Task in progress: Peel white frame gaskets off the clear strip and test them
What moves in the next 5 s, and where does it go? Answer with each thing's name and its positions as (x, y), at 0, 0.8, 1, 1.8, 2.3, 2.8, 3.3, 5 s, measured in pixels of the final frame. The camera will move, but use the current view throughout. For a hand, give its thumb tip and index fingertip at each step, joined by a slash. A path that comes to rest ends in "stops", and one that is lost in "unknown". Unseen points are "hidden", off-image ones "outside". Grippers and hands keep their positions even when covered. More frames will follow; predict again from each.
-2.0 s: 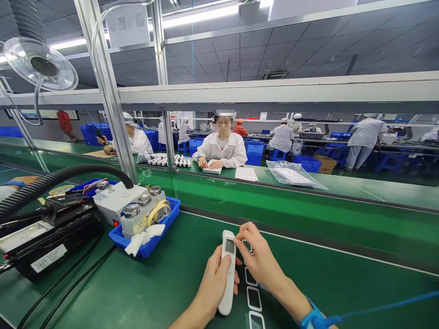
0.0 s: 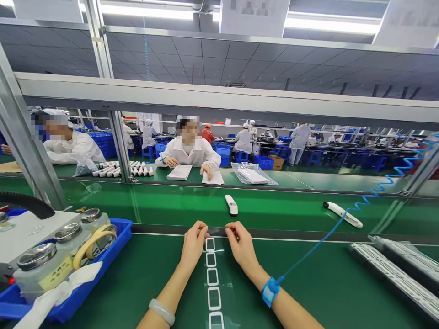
white handheld thermometer: (344, 215) (344, 215) (344, 215) (286, 204) outside hidden hidden (188, 325)
white frame gasket: (210, 244) (208, 241) (216, 236) (198, 262) (178, 291) (219, 248) (216, 251) (197, 267)
clear strip of white gaskets: (214, 287) (212, 267) (212, 264) (216, 301) stops
right hand: (227, 228)/(224, 230) (213, 246)/(213, 248) (226, 243)/(224, 247) (293, 212)/(299, 197) (191, 326)/(186, 298) (223, 257)/(226, 253) (220, 254)/(224, 255) (206, 251)/(206, 262)

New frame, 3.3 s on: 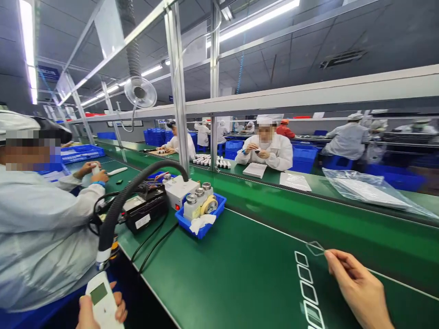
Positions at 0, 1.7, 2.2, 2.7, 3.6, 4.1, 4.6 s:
white handheld thermometer: (105, 305) (333, 262) (347, 270) (363, 280) (424, 219) (433, 224) (433, 224)
white frame gasket: (316, 248) (293, 250) (287, 249) (302, 262) hidden hidden hidden
clear strip of white gaskets: (309, 292) (309, 292) (309, 292) (309, 292) (309, 292) (304, 275) (299, 261)
left hand: (96, 282)/(115, 278) (303, 255)/(303, 261) unknown
right hand: (324, 252)/(325, 256) (304, 241)/(305, 251) (294, 245)/(306, 250) (301, 250)/(304, 250) (359, 231)/(373, 232) (326, 230)/(330, 226) (307, 244)/(310, 250)

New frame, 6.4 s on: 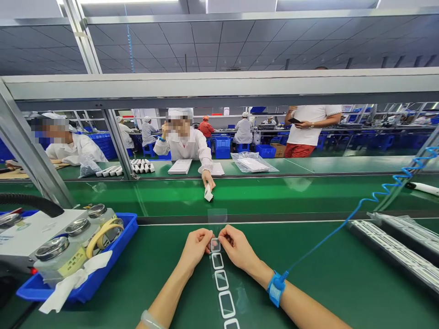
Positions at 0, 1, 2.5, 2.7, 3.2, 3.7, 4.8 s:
white frame gasket: (215, 245) (235, 216) stops
clear strip of white gaskets: (222, 281) (221, 282) (221, 274) stops
right hand: (221, 235)/(220, 241) (240, 211)/(241, 219) stops

